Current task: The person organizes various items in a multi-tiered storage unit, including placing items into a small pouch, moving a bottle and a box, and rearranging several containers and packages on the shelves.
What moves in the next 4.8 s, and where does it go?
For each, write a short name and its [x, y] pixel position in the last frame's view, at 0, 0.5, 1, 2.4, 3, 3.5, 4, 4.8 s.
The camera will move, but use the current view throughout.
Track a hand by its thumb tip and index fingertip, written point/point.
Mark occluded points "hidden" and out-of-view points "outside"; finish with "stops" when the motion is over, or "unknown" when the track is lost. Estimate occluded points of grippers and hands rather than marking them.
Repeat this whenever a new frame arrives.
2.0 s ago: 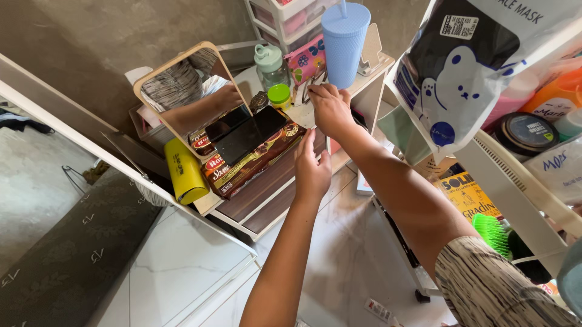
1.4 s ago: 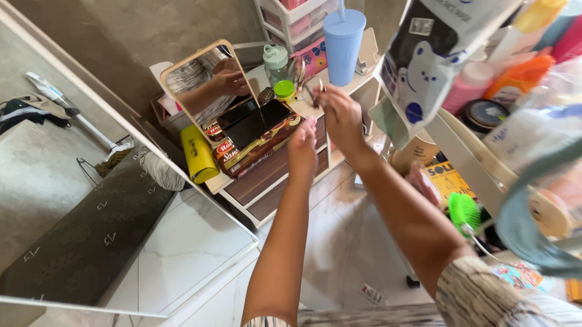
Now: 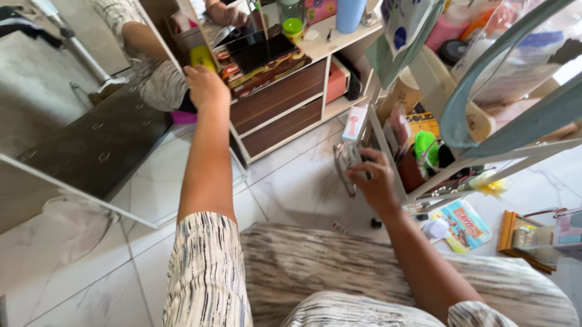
eyeglasses: [346, 168] [335, 168] [271, 108] [328, 125] [380, 144] [351, 170] [397, 161] [352, 212]
yellow glasses case: [202, 58] [205, 59] [213, 61] [306, 133] [354, 157] [351, 166] [351, 167] [361, 222]
gray cleaning cloth: hidden hidden hidden hidden [352, 141] [358, 152] [373, 158] [362, 219]
left hand: [213, 81]/[198, 68] [215, 75]/[202, 70] [230, 80]/[218, 70] [287, 126]/[309, 122] [360, 153]/[342, 135] [335, 155]/[341, 149] [329, 150]/[351, 152] [355, 165]/[375, 176]
right hand: [347, 172]/[352, 166] [338, 173]/[343, 169] [277, 112]/[279, 111] [337, 123]/[326, 126] [401, 151]/[388, 143] [362, 165]/[354, 169] [405, 147]/[397, 149] [371, 211]/[366, 203]

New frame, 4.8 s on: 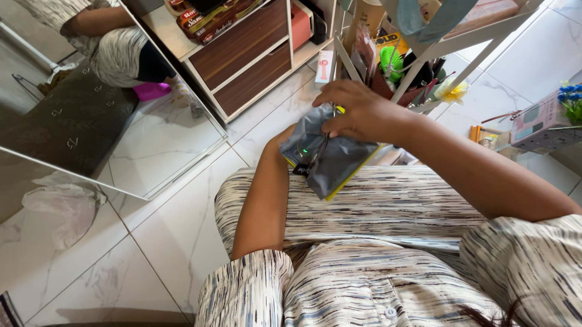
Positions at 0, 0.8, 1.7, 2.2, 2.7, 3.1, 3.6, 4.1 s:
yellow glasses case: [329, 156] [334, 140] [317, 114] [314, 113] [319, 114] [312, 109] stops
gray cleaning cloth: [329, 153] [332, 140] [318, 108] [310, 111] [308, 119] [308, 118] [299, 116] [301, 118]
left hand: [312, 104]/[336, 111] [316, 111]/[331, 112] [320, 105]/[307, 108] [315, 109]/[303, 108] [303, 110]/[306, 110] [288, 110]/[295, 108] [277, 112]/[286, 107] [280, 109]/[299, 104]
right hand: [332, 139]/[326, 132] [335, 123]/[332, 108] [338, 124]/[345, 116] [330, 117]/[333, 114] [320, 132]/[315, 122] [321, 131]/[324, 116] [318, 133]/[317, 126] [347, 99]/[346, 90]

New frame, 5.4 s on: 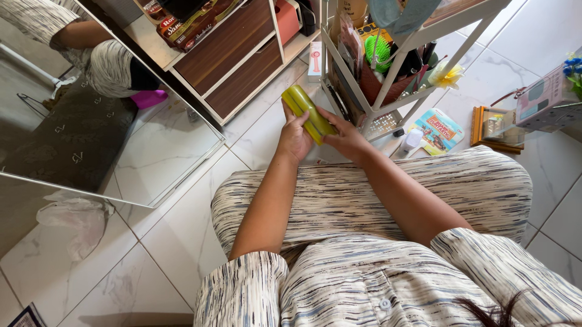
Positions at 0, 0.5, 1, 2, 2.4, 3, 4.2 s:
yellow glasses case: [308, 114] [312, 105] [321, 112] [418, 125] [404, 136] [387, 116] [381, 119]
left hand: [307, 112]/[285, 98] [316, 109]/[289, 95] [303, 103]/[308, 99] [389, 124]/[387, 120] [381, 153]/[368, 139] [370, 153]/[368, 132] [369, 150]/[361, 126]
right hand: [322, 141]/[318, 107] [321, 134]/[325, 104] [336, 137]/[330, 105] [430, 122]/[424, 109] [409, 130]/[416, 127] [384, 121]/[397, 109] [361, 141]/[365, 124]

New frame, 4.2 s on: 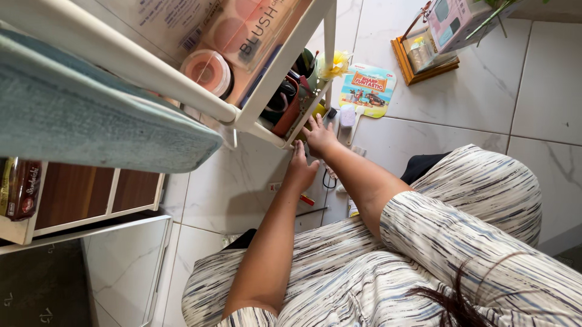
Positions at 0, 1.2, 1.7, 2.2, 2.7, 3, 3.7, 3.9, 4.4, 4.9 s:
white plastic container: [346, 121] [347, 111] [322, 130] [317, 101] [314, 93] [319, 98] [296, 82] [294, 86] [278, 86] [264, 111]
white multi-tier rolling cart: [259, 77] [259, 77] [259, 77] [259, 77] [259, 77] [259, 77] [259, 69] [261, 65] [247, 90] [222, 110]
left hand: [318, 161]/[297, 139] [312, 160]/[306, 150] [325, 128]/[318, 113] [300, 96]/[299, 62] [332, 82]/[317, 55] [317, 101]/[291, 51] [256, 74]/[223, 82] [243, 63]/[200, 53] [211, 103]/[141, 64] [161, 119]/[123, 80]
right hand: [309, 145]/[302, 126] [341, 122]/[340, 110] [329, 117]/[319, 108] [342, 108]/[333, 67] [329, 112]/[339, 73] [319, 111]/[327, 27] [299, 92]/[305, 44] [297, 95]/[303, 46] [287, 95]/[290, 46] [281, 109]/[277, 63]

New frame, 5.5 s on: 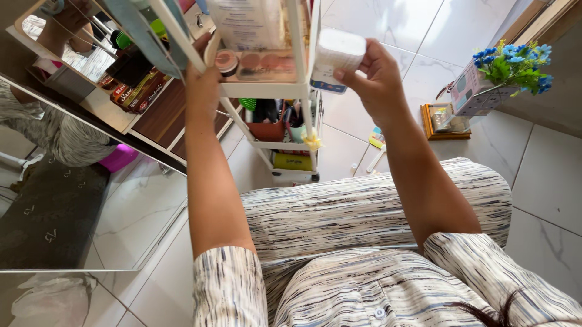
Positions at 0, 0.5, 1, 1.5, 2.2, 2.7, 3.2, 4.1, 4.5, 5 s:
white plastic container: [336, 60] [302, 53] [296, 27] [264, 26] [258, 26] [257, 27] [261, 34] [261, 29] [264, 36] [265, 37]
white multi-tier rolling cart: [268, 82] [249, 82] stops
left hand: [215, 69]/[208, 34] [227, 86]/[191, 77] [273, 83]/[251, 67] [248, 87]/[249, 73] [243, 39]/[237, 7] [235, 37]/[235, 13] [243, 43]/[243, 17] [258, 63]/[224, 29] [259, 63]/[233, 32] [250, 51]/[248, 20]
right hand: [336, 74]/[344, 48] [304, 68]/[310, 44] [299, 44]/[308, 20] [264, 47]/[279, 14] [259, 50]/[274, 5] [257, 52]/[269, 15] [266, 52]/[272, 23] [268, 48]/[276, 27] [271, 53]/[273, 28] [274, 46]/[279, 26]

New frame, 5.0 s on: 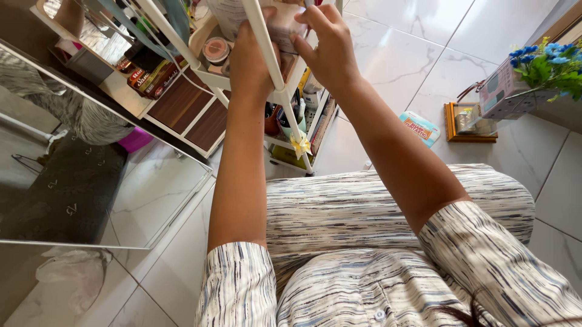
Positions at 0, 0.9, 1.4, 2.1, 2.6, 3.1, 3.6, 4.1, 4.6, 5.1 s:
colorful plastic hand fan: [419, 129] [419, 129] [419, 129] [419, 129] [419, 129] [418, 122] [408, 82] [409, 57] [411, 75] [388, 91]
left hand: [269, 41]/[268, 8] [273, 46]/[266, 10] [245, 53]/[247, 32] [359, 168]/[361, 161] [365, 184]/[369, 179] [369, 176]/[369, 171] [363, 146]/[358, 141] [370, 120]/[376, 123] [368, 130]/[368, 132] [322, 131]/[322, 125]
right hand: [294, 36]/[300, 15] [296, 41]/[300, 18] [344, 70]/[366, 29] [417, 136]/[416, 126] [388, 162]/[395, 157] [389, 170]/[408, 165] [374, 132]/[375, 132] [377, 114]/[374, 110] [386, 113]/[385, 110] [365, 129]/[367, 126]

